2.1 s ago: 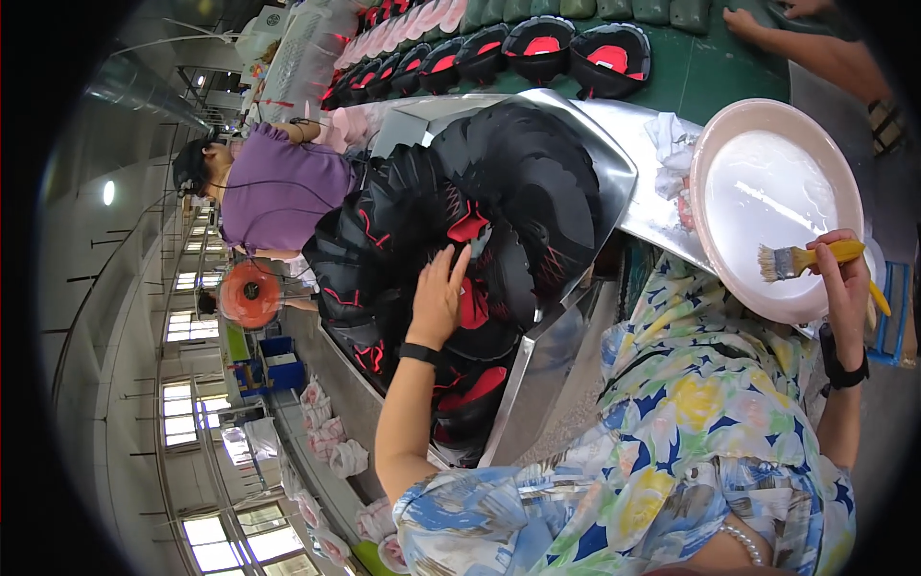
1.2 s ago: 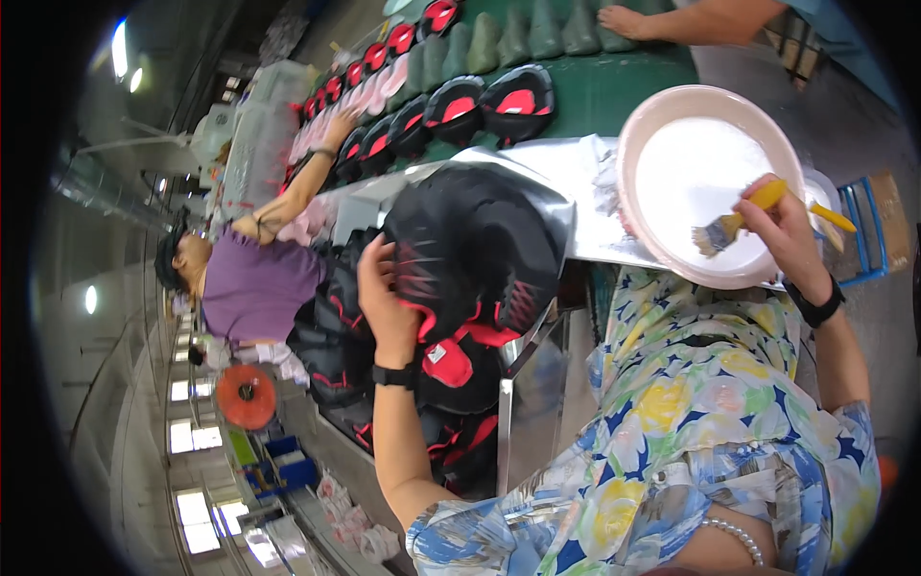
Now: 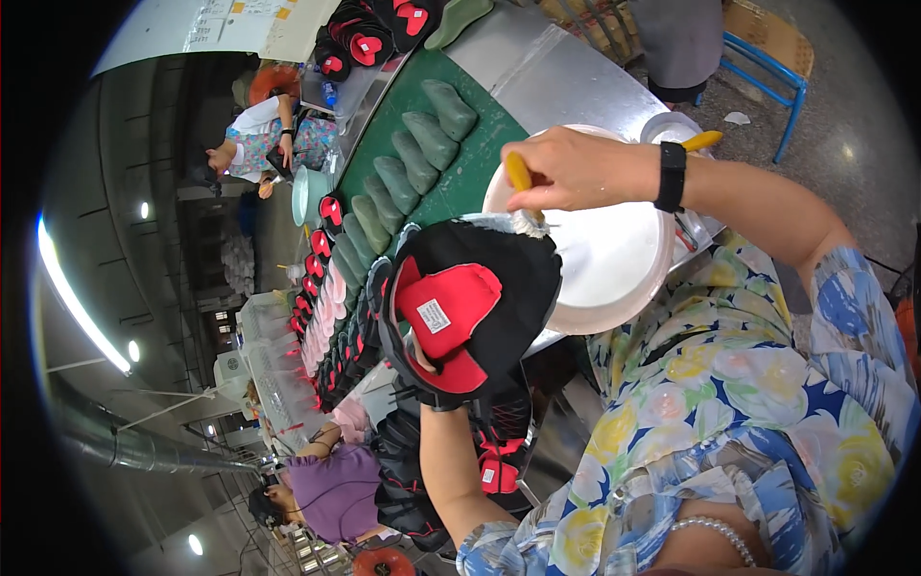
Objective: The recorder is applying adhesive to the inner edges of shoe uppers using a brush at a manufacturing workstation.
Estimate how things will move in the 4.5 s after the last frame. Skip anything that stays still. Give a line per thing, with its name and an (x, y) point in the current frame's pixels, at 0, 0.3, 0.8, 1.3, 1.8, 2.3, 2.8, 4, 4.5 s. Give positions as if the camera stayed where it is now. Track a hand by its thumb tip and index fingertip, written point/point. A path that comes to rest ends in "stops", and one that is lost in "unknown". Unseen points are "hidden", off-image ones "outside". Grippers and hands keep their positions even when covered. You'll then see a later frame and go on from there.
yellow-handled glue brush: (524, 192) (540, 200) (537, 247) (493, 320) (505, 243) (487, 270) (513, 248) (526, 200) (548, 225)
black shoe upper, red lining: (463, 310) (456, 296) (449, 285) hidden hidden hidden hidden hidden hidden
left hand: (446, 294)/(438, 267) (477, 283)/(473, 259) (483, 269)/(487, 249) unknown
right hand: (517, 211)/(526, 189) (524, 189)/(544, 188) (519, 242)/(541, 240) (514, 349)/(501, 329) (502, 259)/(508, 238) (499, 289)/(495, 264) (518, 271)/(512, 251) (518, 210)/(533, 188) (532, 226)/(550, 217)

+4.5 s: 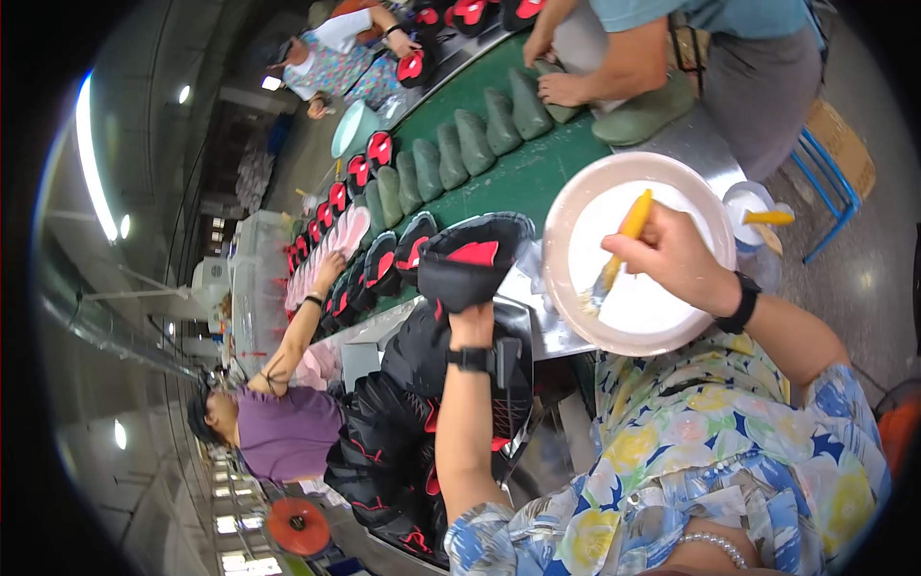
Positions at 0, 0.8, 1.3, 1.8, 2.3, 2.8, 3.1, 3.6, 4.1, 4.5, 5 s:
yellow-handled glue brush: (619, 252) (687, 231) (716, 245) (689, 272) (660, 243) (655, 242) (648, 197) (665, 209) (658, 231) (614, 349) (653, 242)
black shoe upper, red lining: hidden (463, 223) (437, 243) stops
black shoe upper, red lining: hidden hidden (497, 396) (496, 401) (405, 422) (473, 349) (561, 303) (547, 243) (553, 255) (626, 372) (600, 337)
right hand: (607, 248)/(621, 245) (686, 213)/(694, 211) (714, 222)/(719, 220) (685, 254)/(690, 251) (651, 249)/(667, 239) (657, 262)/(659, 247) (645, 205)/(649, 189) (658, 198)/(668, 202) (654, 229)/(659, 222) (625, 376)/(618, 354) (648, 246)/(656, 232)

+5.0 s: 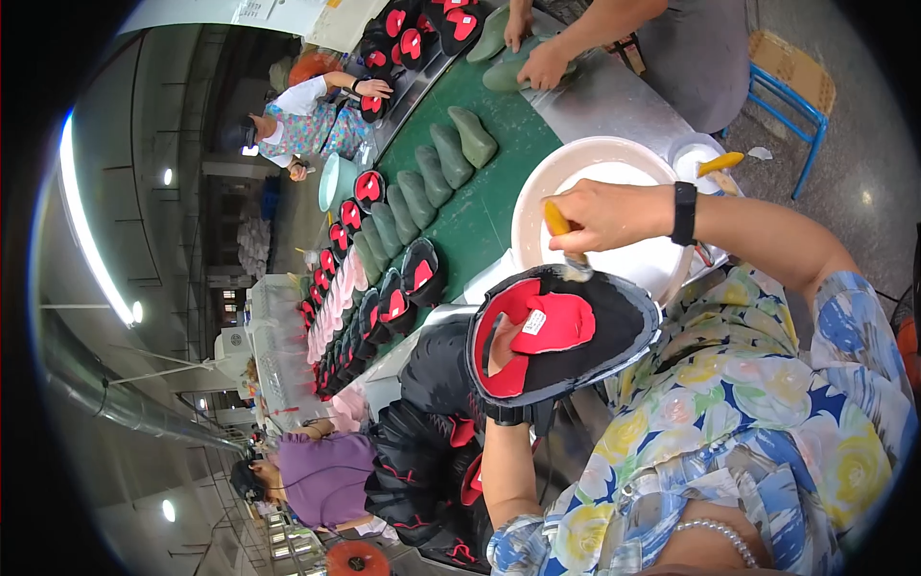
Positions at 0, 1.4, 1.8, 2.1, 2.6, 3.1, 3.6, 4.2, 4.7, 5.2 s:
yellow-handled glue brush: (564, 238) (628, 204) (625, 215) (653, 212) (611, 231) (618, 224) (587, 158) (603, 208) (583, 246) (566, 226)
black shoe upper, red lining: (558, 331) (441, 230) (447, 246) stops
black shoe upper, red lining: hidden hidden (499, 385) (499, 385) (465, 399) (480, 346) (525, 273) (501, 244) (565, 333) (584, 315)
left hand: (525, 332)/(521, 310) (458, 251)/(435, 251) (451, 280)/(440, 272) (464, 373)/(465, 333) (460, 427)/(445, 405) (463, 385)/(437, 352) (484, 274)/(495, 273) (471, 277)/(436, 274) (536, 298)/(532, 281) (547, 301)/(541, 279)
right hand: (557, 243)/(567, 228) (625, 204)/(628, 196) (628, 209)/(629, 203) (652, 204)/(653, 199) (604, 240)/(614, 226) (625, 243)/(624, 230) (580, 174)/(589, 153) (587, 198)/(606, 206) (591, 274)/(582, 247) (557, 236)/(569, 221)

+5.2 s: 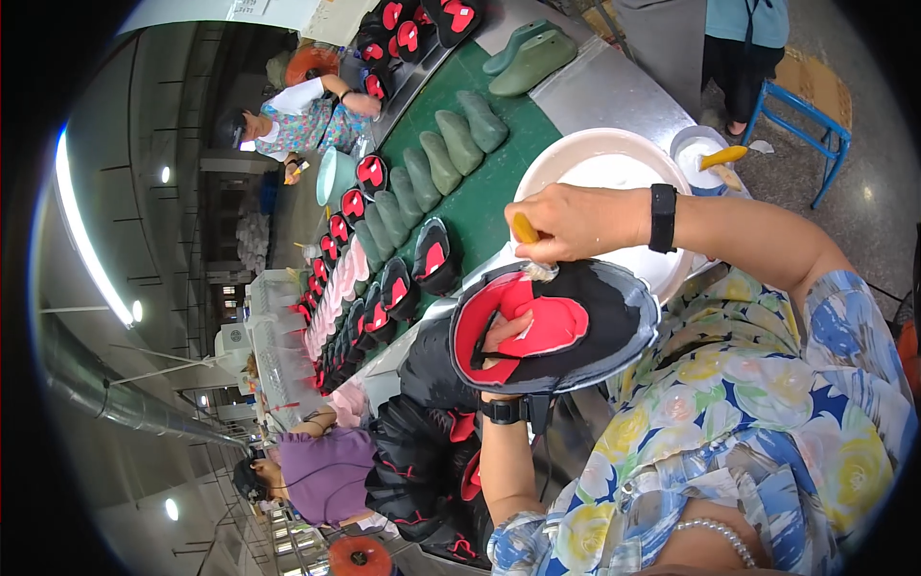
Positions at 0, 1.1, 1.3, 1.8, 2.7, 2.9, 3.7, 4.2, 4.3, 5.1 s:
yellow-handled glue brush: (531, 245) (550, 231) (577, 220) (587, 216) (644, 183) (645, 188) (597, 245) (572, 175) (574, 170) (599, 204)
black shoe upper, red lining: (551, 327) (531, 337) (512, 315) (488, 292) (449, 224) stops
black shoe upper, red lining: hidden hidden hidden hidden (503, 357) (503, 357) (406, 404) (526, 297) (531, 282) (498, 226)
left hand: (520, 312)/(515, 290) (491, 316)/(489, 293) (468, 308)/(468, 290) (464, 308)/(454, 292) (447, 265)/(428, 251) (463, 313)/(451, 280) (401, 426)/(372, 415) (464, 295)/(440, 263) (474, 290)/(452, 255) (546, 258)/(546, 215)
right hand: (522, 255)/(534, 240) (555, 244)/(567, 224) (568, 232)/(580, 216) (583, 230)/(586, 215) (643, 177)/(642, 171) (645, 180)/(645, 174) (597, 256)/(600, 243) (570, 182)/(575, 167) (572, 180)/(576, 165) (585, 192)/(599, 199)

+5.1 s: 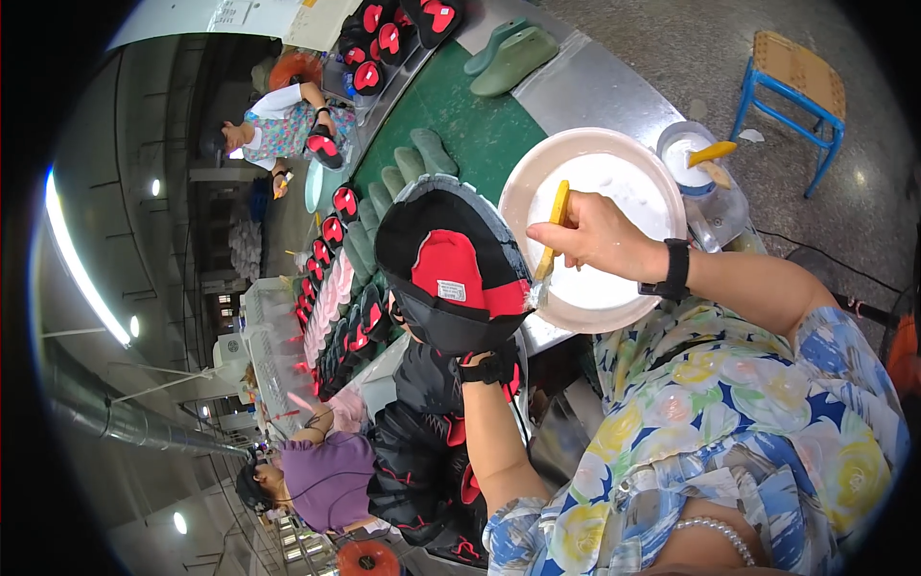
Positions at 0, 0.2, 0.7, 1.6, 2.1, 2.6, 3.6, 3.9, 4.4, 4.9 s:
yellow-handled glue brush: (550, 242) (546, 220) (485, 306) (523, 282) (564, 264) (587, 230) (637, 204) (609, 236) (597, 250) (556, 155)
black shoe upper, red lining: (453, 266) (456, 287) (537, 353) (513, 353) (502, 343) (445, 302) (447, 221) stops
black shoe upper, red lining: (471, 363) (471, 363) (471, 363) (471, 363) (471, 363) (471, 363) (471, 363) (471, 361) (427, 367) (516, 274)
left hand: (502, 293)/(501, 251) (484, 310)/(486, 268) (554, 344)/(551, 302) (496, 355)/(476, 320) (474, 341)/(456, 315) (435, 317)/(423, 302) (495, 358)/(473, 317) (495, 368)/(494, 343) (394, 390)/(376, 378) (458, 278)/(455, 252)
right hand: (533, 233)/(552, 233) (536, 222)/(547, 209) (494, 325)/(492, 302) (541, 297)/(538, 276) (564, 277)/(561, 259) (585, 245)/(585, 229) (635, 194)/(636, 187) (606, 237)/(614, 228) (604, 266)/(602, 248) (549, 169)/(561, 150)

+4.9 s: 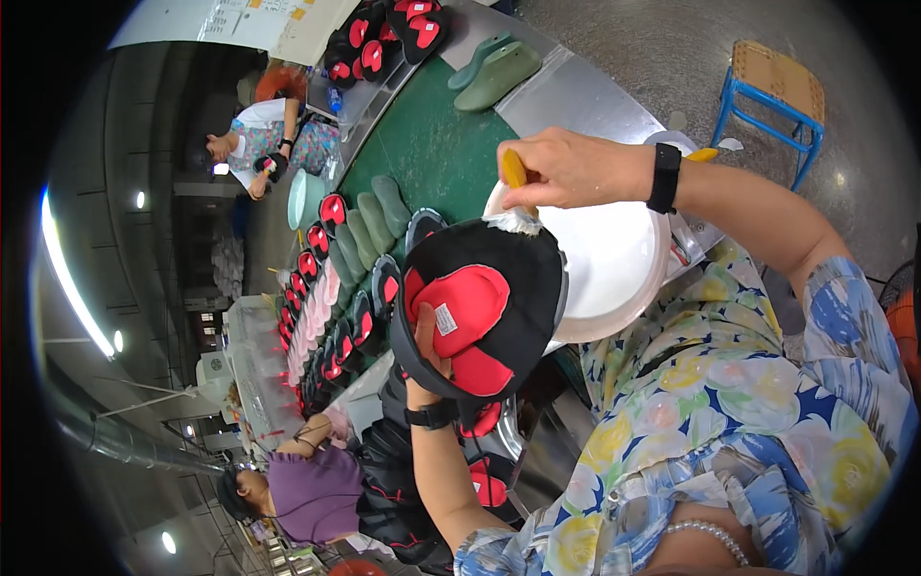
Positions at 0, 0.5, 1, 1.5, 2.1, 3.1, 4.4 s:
yellow-handled glue brush: (517, 190) (538, 226) (529, 234) (508, 288) (510, 260) (546, 284) (593, 236)
black shoe upper, red lining: (479, 308) (445, 273) (500, 331) (535, 346) (540, 342) (453, 312) (430, 243)
left hand: (427, 309)/(424, 283) (407, 315)/(393, 289) (459, 320)/(454, 300) (513, 322)/(510, 305) (492, 316)/(496, 300) (432, 346)/(422, 328) (488, 403)/(487, 371)
right hand: (509, 206)/(522, 185) (523, 213)/(543, 215) (531, 246)/(532, 223) (511, 304)/(505, 286) (516, 281)/(515, 258) (549, 291)/(543, 274) (590, 231)/(591, 223)

